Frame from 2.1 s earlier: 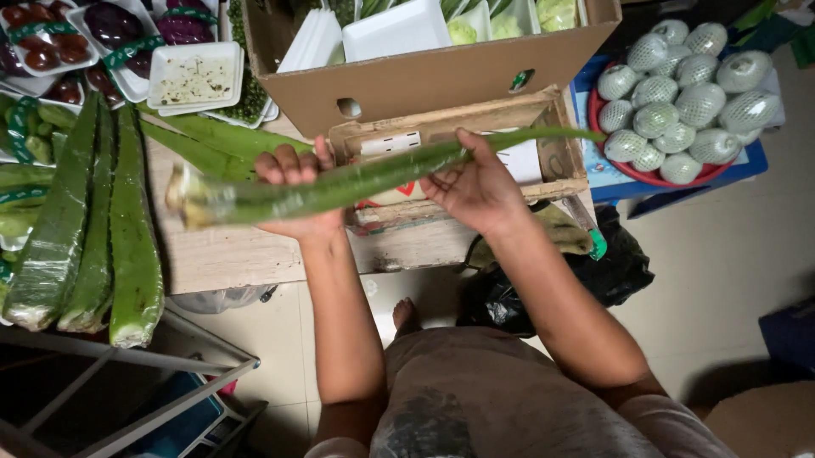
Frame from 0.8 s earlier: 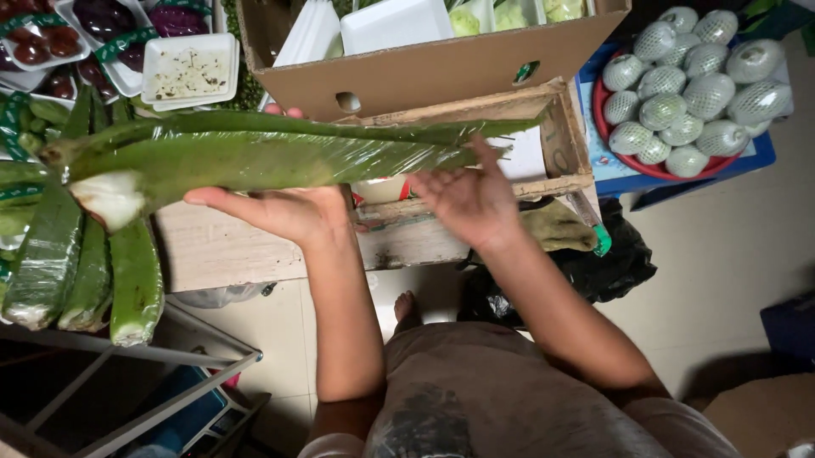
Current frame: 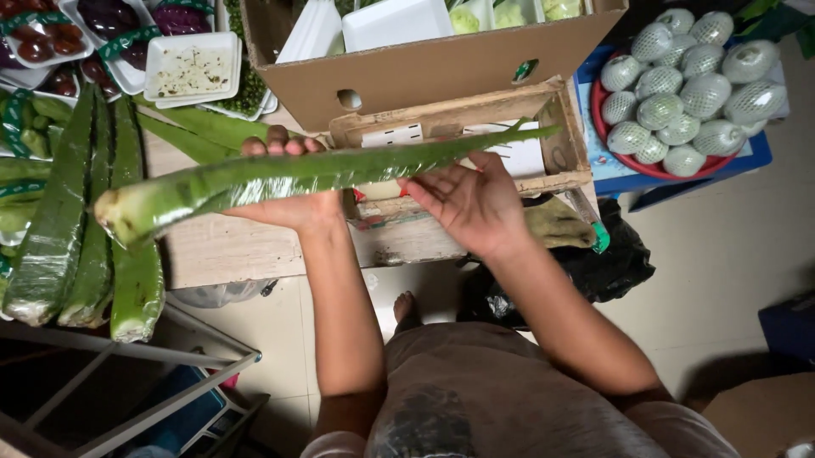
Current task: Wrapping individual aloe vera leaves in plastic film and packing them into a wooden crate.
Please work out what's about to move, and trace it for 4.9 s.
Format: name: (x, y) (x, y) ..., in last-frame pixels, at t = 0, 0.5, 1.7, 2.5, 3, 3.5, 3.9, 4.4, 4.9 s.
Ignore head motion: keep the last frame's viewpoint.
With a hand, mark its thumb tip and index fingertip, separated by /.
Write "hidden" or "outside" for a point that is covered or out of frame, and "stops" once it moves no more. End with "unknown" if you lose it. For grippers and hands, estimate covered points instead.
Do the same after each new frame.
film-wrapped aloe vera leaves: (306, 174) (320, 146) (276, 176) (235, 213) (265, 201) (238, 224) (227, 223) (227, 244) (225, 268)
left hand: (210, 197)/(256, 159) (206, 167)/(252, 113) (232, 224)/(253, 163) (199, 225)/(238, 174) (181, 233)/(217, 172) (176, 258)/(239, 211) (203, 225)/(214, 180) (220, 273)/(236, 211) (219, 238)/(232, 226)
right hand: (468, 153)/(427, 164) (480, 137)/(436, 146) (413, 155)/(405, 153) (408, 144)/(367, 167) (389, 162)/(384, 159) (403, 168)/(365, 191) (393, 173)/(379, 160) (386, 191)/(367, 160) (375, 215)/(358, 212)

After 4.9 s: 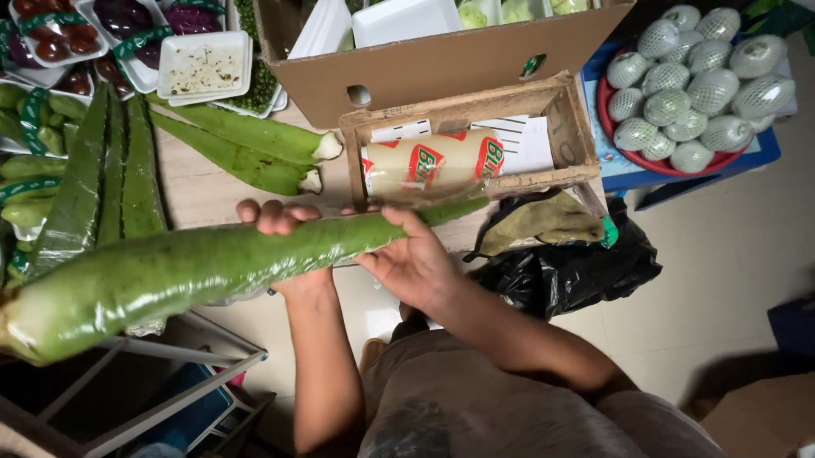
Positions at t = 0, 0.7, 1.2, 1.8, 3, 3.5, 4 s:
film-wrapped aloe vera leaves: (236, 261) (337, 271) (339, 276) (343, 285) (344, 291) (332, 291) (331, 309)
green-handled knife: (600, 216) (600, 216) (603, 220) (672, 190) (410, 192) (483, 181) (587, 168)
left hand: (230, 232)/(243, 220) (314, 272)/(310, 269) (310, 282)/(310, 272) (320, 297)/(314, 277) (329, 302)/(319, 285) (319, 303)/(309, 286) (293, 331)/(282, 307)
right hand: (384, 209)/(367, 206) (372, 253)/(376, 250) (601, 227)/(609, 216) (668, 216)/(669, 201) (429, 186)/(431, 171) (504, 181)/(510, 169) (609, 174)/(620, 153)

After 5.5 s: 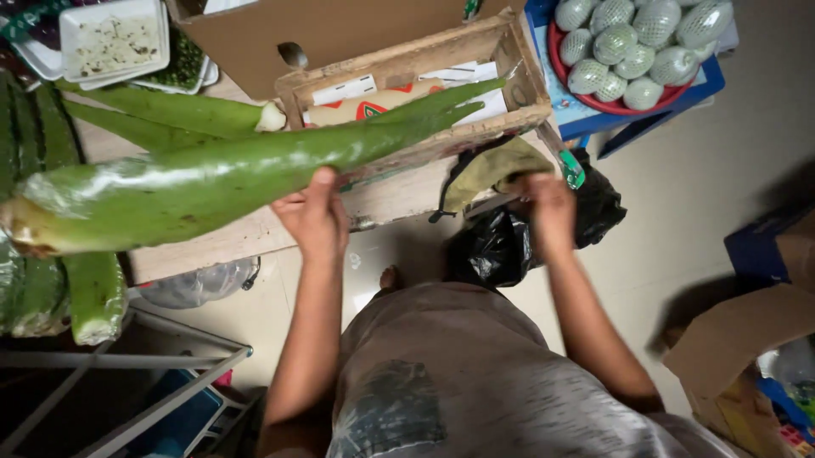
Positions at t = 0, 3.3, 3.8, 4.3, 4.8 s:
film-wrapped aloe vera leaves: (242, 176) (425, 70) (468, 93) (472, 108) (483, 117)
left hand: (327, 175)/(298, 190) outside outside outside (479, 33)/outside
right hand: (533, 175)/(521, 180) (469, 166)/(475, 121) (471, 165)/(473, 126) (460, 157)/(455, 119) (471, 134)/(467, 105)

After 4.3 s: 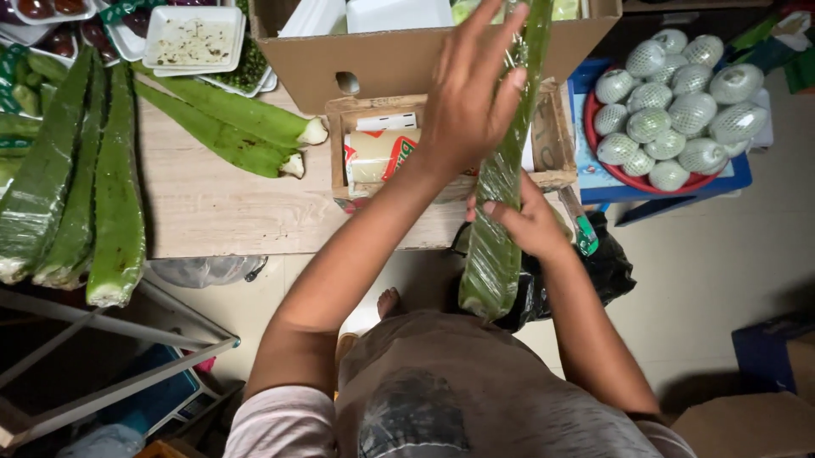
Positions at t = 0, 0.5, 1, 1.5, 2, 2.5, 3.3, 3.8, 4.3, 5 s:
film-wrapped aloe vera leaves: (506, 159) (514, 170) (542, 143) (571, 140) (591, 130) (613, 136) (609, 140) (607, 141) (606, 146) (611, 151)
left hand: (517, 66)/(513, 9) (525, 97)/(538, 41) (503, 171)/(518, 166) (474, 142)/(481, 155) (492, 196)/(498, 196) (479, 214)/(473, 200) (461, 227)/(458, 216) (449, 238)/(446, 238) (461, 240)/(462, 239) (471, 212)/(454, 218)
right hand: (485, 201)/(487, 166) (500, 183)/(501, 155) (615, 70)/(563, 60) (618, 94)/(571, 92) (635, 98)/(587, 91) (659, 104)/(615, 97) (672, 104)/(629, 94) (658, 110)/(618, 103) (646, 122)/(610, 111) (687, 134)/(684, 73)

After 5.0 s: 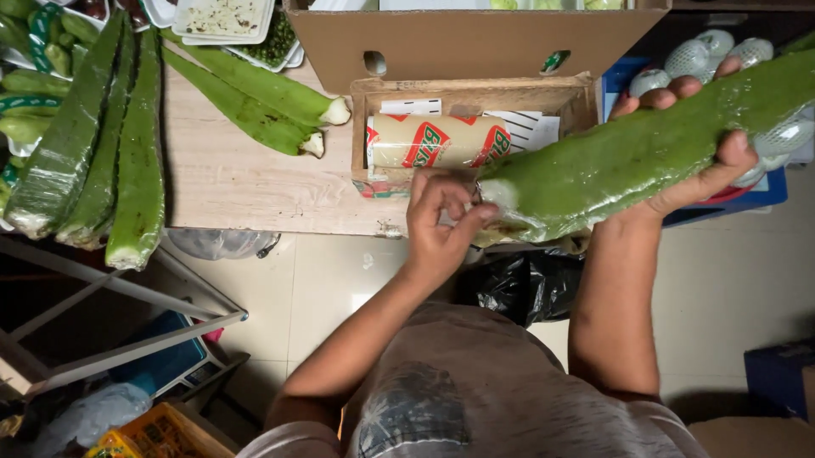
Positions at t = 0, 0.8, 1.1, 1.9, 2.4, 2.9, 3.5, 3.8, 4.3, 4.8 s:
film-wrapped aloe vera leaves: (643, 150) (641, 156) (655, 163) (658, 164) (649, 159) (640, 165) (644, 153) (637, 150) (621, 148) (564, 151)
left hand: (490, 204)/(472, 209) (473, 218)/(481, 211) (504, 218)/(485, 205) (474, 209)/(472, 211) (484, 202)/(479, 203) (498, 244)/(493, 242) (519, 244)/(511, 198) (490, 195)/(480, 169) (469, 187)/(456, 185) (423, 196)/(411, 171)
right hand: (726, 137)/(730, 72) (732, 140)/(735, 73) (751, 147)/(752, 76) (778, 155)/(748, 102) (759, 150)/(726, 102) (765, 151)/(731, 100) (747, 143)/(711, 109) (726, 142)/(707, 111) (707, 141)/(693, 108) (633, 140)/(632, 99)

